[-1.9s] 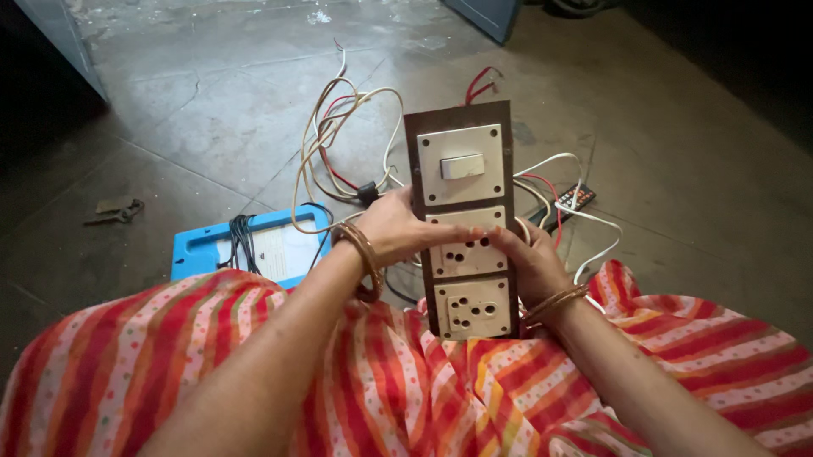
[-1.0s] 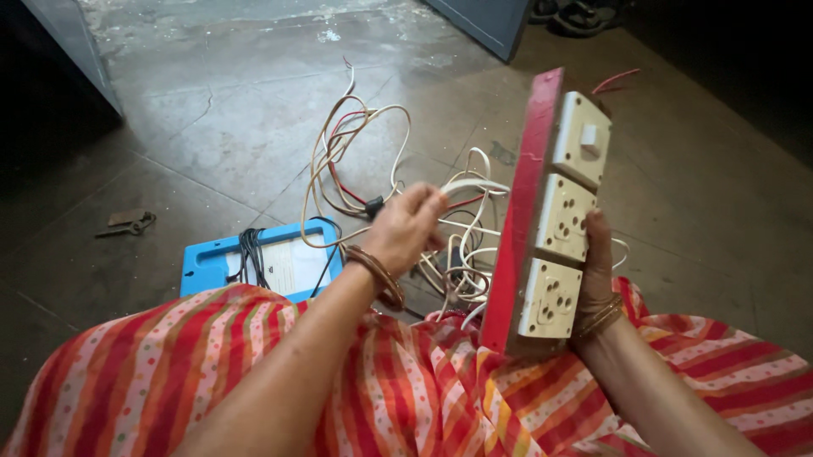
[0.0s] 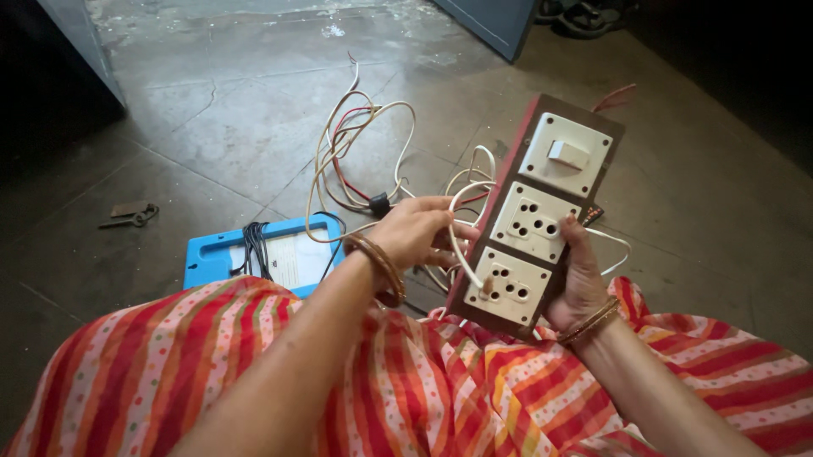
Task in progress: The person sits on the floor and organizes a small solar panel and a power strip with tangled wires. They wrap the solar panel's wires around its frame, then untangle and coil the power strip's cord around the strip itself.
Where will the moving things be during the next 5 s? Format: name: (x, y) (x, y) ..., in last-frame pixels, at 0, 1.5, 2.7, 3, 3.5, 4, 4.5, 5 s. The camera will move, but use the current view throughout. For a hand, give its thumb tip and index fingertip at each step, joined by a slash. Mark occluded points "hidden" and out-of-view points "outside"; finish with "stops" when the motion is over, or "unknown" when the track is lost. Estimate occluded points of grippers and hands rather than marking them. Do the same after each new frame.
brown and red power strip with white sockets: (536, 218) (441, 153) (341, 98) (283, 91) (249, 104) (290, 99) (323, 127) (363, 139)
white power strip cord: (455, 235) (493, 170) (491, 64) (411, 53) (326, 159) (365, 223) (361, 189) (368, 96)
left hand: (453, 212)/(468, 204) (457, 192)/(421, 145) (378, 142)/(350, 110) (341, 123)/(299, 101) (284, 113)/(287, 126) (258, 112)/(323, 99) (261, 111)/(350, 96) (292, 111)/(377, 110)
right hand: (568, 218)/(530, 209) (481, 127)/(477, 146) (482, 65)/(479, 78) (397, 66)/(393, 50) (312, 179)/(296, 158) (351, 247)/(351, 264) (381, 234)/(380, 235) (391, 248)/(384, 237)

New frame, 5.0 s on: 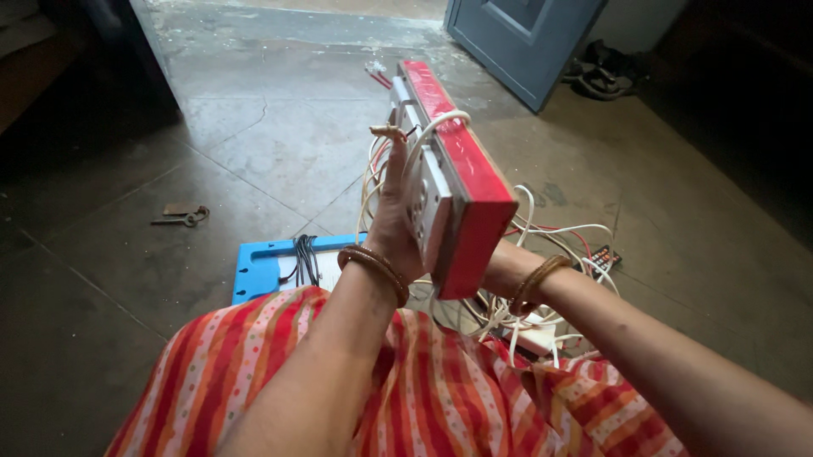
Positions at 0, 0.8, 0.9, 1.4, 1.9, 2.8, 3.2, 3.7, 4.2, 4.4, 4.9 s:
brown and red power strip with white sockets: (442, 171) (461, 192) (467, 194) (470, 206) (427, 156) (393, 129) (437, 159) (467, 190) (466, 201) (463, 198) (414, 159)
white power strip cord: (429, 132) (459, 197) (460, 206) (493, 244) (507, 136) (403, 167) (415, 158) (481, 214) (492, 225) (499, 227) (454, 134)
left hand: (391, 142)/(452, 148) (431, 157)/(473, 189) (428, 157)/(461, 183) (460, 184)/(465, 210) (460, 169)/(414, 148) (339, 145)/(422, 138) (364, 144)/(439, 130) (431, 153)/(450, 142) (447, 162)/(463, 192) (455, 167)/(457, 182) (421, 147)/(408, 148)
right hand: (440, 272)/(433, 261) (515, 237)/(532, 252) (518, 218)/(534, 236) (530, 160)/(529, 155) (481, 102)/(475, 110) (428, 220)/(426, 248) (445, 264)/(439, 241) (520, 205)/(534, 194) (538, 180)/(578, 197) (534, 163)/(575, 180) (465, 137)/(454, 160)

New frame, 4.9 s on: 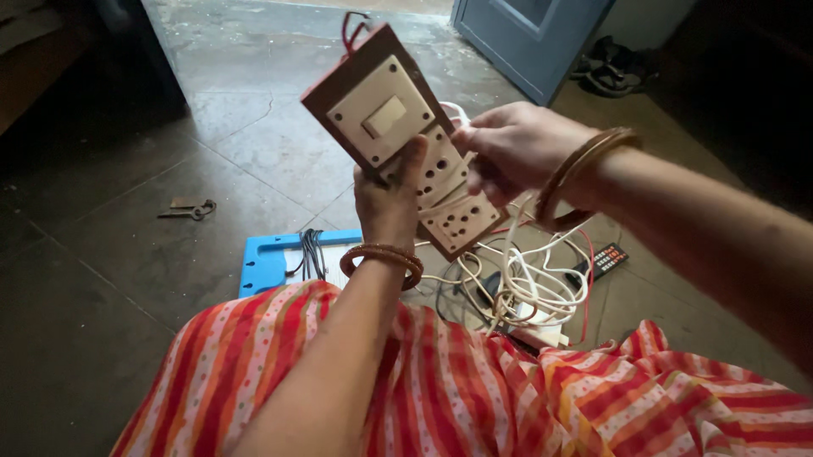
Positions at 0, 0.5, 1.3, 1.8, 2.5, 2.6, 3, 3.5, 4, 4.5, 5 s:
brown and red power strip with white sockets: (414, 152) (397, 142) (400, 135) (435, 166) (459, 188) (465, 197) (469, 207) (452, 193) (424, 167) (414, 163) (394, 158)
white power strip cord: (455, 127) (405, 132) (385, 160) (404, 153) (444, 163) (450, 175) (465, 200) (481, 209) (461, 174) (460, 149) (430, 152)
left hand: (422, 140)/(409, 142) (366, 140)/(400, 154) (331, 145)/(414, 124) (366, 135)/(432, 122) (404, 131)/(452, 141) (417, 131)/(462, 146) (432, 138)/(467, 158) (443, 149)/(433, 167) (412, 141)/(415, 159) (412, 148)/(400, 165) (380, 155)/(386, 176)
right hand: (465, 130)/(454, 154) (401, 177)/(408, 193) (432, 226)/(426, 232) (455, 247)/(439, 230) (495, 256)/(499, 252) (510, 256)/(520, 255) (521, 214)/(556, 221) (526, 140)/(535, 163) (466, 149)/(466, 163) (439, 173)/(444, 168) (412, 216)/(429, 204)

